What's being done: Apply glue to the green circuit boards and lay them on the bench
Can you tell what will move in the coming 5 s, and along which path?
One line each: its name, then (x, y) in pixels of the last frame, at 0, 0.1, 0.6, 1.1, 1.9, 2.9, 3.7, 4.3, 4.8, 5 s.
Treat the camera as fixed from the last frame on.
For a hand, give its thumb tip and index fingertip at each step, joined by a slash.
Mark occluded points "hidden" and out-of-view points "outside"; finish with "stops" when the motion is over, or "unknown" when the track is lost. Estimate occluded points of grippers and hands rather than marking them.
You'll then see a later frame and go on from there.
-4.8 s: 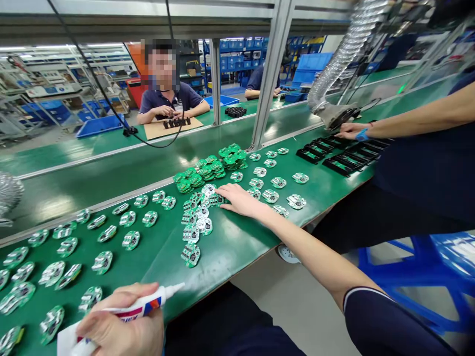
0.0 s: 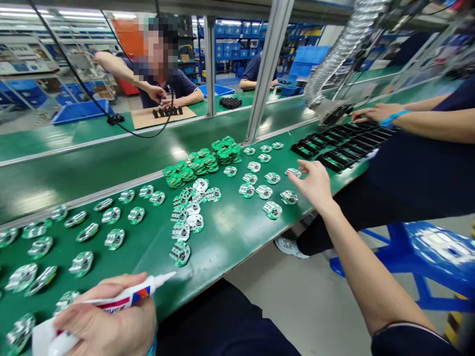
white glue tube: hidden (105, 305) (87, 331) (121, 306) (137, 291) (135, 299) (143, 302) (123, 308) outside hidden
round green circuit board: (294, 173) (285, 178) (285, 178) (285, 178) (285, 178) (285, 178) (285, 178) (285, 178) hidden hidden
round green circuit board: (212, 195) (212, 195) (214, 199) (190, 261) (186, 268) (188, 267) (187, 271) (183, 273) (20, 335) outside
right hand: (283, 174)/(289, 164) (268, 175)/(270, 165) (215, 205)/(210, 191) (183, 271)/(182, 252) (183, 279)/(183, 260) (184, 279)/(185, 258) (179, 289)/(184, 264) (177, 292)/(179, 266) (34, 352)/(19, 326) outside

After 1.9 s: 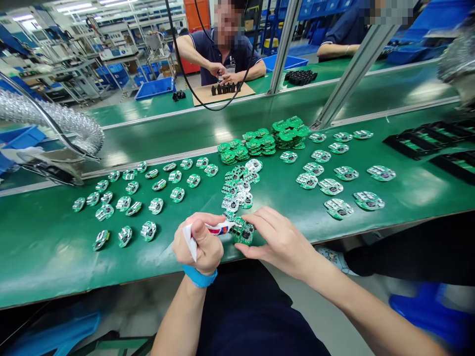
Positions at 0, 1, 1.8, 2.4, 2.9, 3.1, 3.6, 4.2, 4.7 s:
white glue tube: (210, 230) (206, 236) (218, 239) (204, 237) (56, 332) outside outside (115, 261) (171, 230)
round green circuit board: (242, 230) (244, 230) (243, 233) (238, 234) (133, 231) (84, 235) (72, 239) (68, 234) (68, 234)
left hand: (196, 219)/(212, 227) (190, 225)/(207, 232) (202, 231)/(223, 234) (187, 230)/(211, 232) outside/(56, 320) outside outside/(44, 338) (109, 246)/(125, 242) (160, 215)/(180, 218)
right hand: (238, 239)/(241, 223) (239, 239)/(242, 222) (234, 245)/(241, 227) (231, 247)/(236, 227) (135, 246)/(130, 228) (77, 249)/(79, 231) (73, 248)/(76, 230) (235, 210)/(242, 198) (225, 231)/(226, 213)

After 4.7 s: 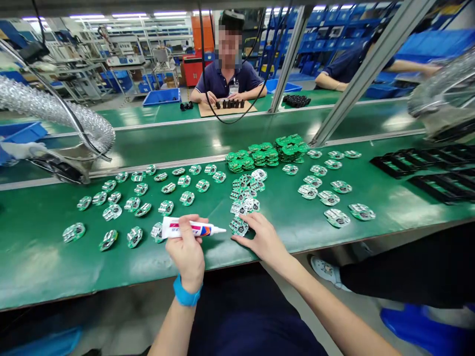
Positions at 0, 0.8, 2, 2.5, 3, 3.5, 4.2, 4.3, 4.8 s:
white glue tube: (190, 229) (214, 236) (219, 233) (223, 242) (231, 241) (215, 240) (196, 235) (197, 234) (193, 242)
round green circuit board: (238, 226) (242, 237) (244, 243) (247, 241) (247, 243) (262, 227) (380, 191) (380, 191) (381, 195)
left hand: (182, 214)/(196, 219) (211, 223)/(218, 228) (216, 222)/(226, 227) (220, 227)/(225, 232) (230, 230)/(235, 234) (212, 224)/(217, 240) (193, 219)/(201, 238) (193, 218)/(202, 239) (190, 224)/(201, 239)
right hand: (234, 236)/(236, 218) (235, 246)/(238, 227) (238, 252)/(239, 230) (240, 253)/(242, 230) (240, 254)/(243, 231) (255, 239)/(262, 216) (363, 182)/(392, 176) (340, 177)/(353, 166) (259, 176)/(259, 179)

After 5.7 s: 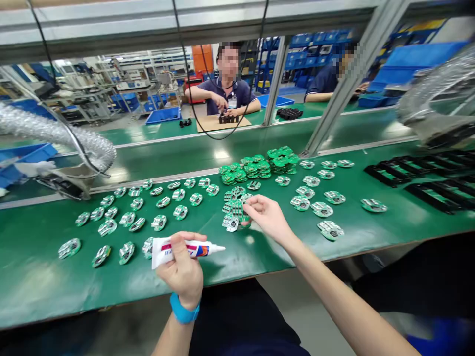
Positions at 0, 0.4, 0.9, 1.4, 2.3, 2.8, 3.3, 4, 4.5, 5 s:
white glue tube: (184, 250) (178, 256) (190, 256) (199, 256) (216, 256) (215, 256) (225, 260) (189, 251) (187, 252) (184, 256)
round green circuit board: (246, 209) (249, 249) (247, 250) (243, 254) (241, 257) (242, 257) (243, 257) (314, 210) (370, 201) (366, 205)
left hand: (173, 234)/(188, 241) (170, 240)/(184, 250) (184, 238)/(197, 248) unknown
right hand: (241, 203)/(246, 207) (252, 242)/(254, 235) (247, 263)/(244, 240) (238, 266)/(242, 245) (236, 267)/(240, 247) (238, 267)/(242, 246) (236, 265)/(241, 246) (308, 216)/(315, 202) (361, 198)/(390, 190) (257, 180)/(266, 186)

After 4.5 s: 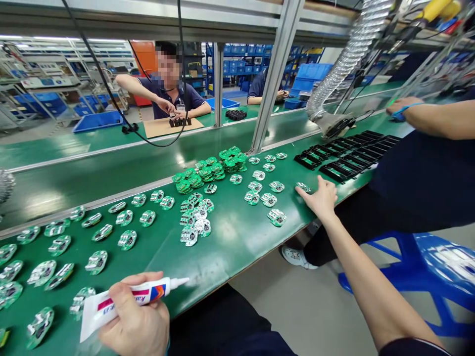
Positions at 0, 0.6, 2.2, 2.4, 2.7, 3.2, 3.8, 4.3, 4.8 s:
white glue tube: (130, 299) (128, 304) (145, 313) (151, 313) (159, 313) (148, 312) (164, 321) (111, 336) hidden
round green circuit board: (210, 188) (210, 188) (189, 295) (190, 295) (192, 292) (190, 292) (191, 285) (203, 260) (276, 198)
left hand: (123, 276)/(143, 284) (117, 287)/(138, 294) (132, 300)/(156, 298) unknown
right hand: (298, 187)/(315, 177) (214, 185)/(224, 190) (202, 310)/(185, 285) (203, 307)/(186, 283) (203, 304)/(188, 281) (202, 306)/(187, 282) (202, 299)/(188, 278) (210, 274)/(202, 250) (277, 203)/(277, 189)

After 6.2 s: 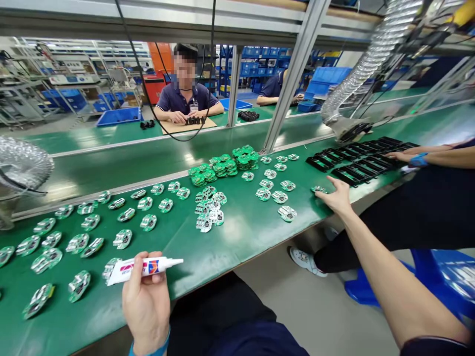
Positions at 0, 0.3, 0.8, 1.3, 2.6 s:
white glue tube: (142, 267) (142, 272) (144, 279) (148, 274) (147, 280)
round green circuit board: (203, 223) (203, 223) (203, 223) (203, 238) (197, 264)
left hand: (144, 255)/(146, 255) (141, 258)/(145, 259) (141, 266)/(142, 254) (146, 262)/(148, 254) (135, 270)/(153, 260)
right hand: (316, 189)/(323, 178) (317, 186)/(319, 176) (216, 227)/(190, 217) (207, 249)/(192, 229) (201, 276)/(191, 255)

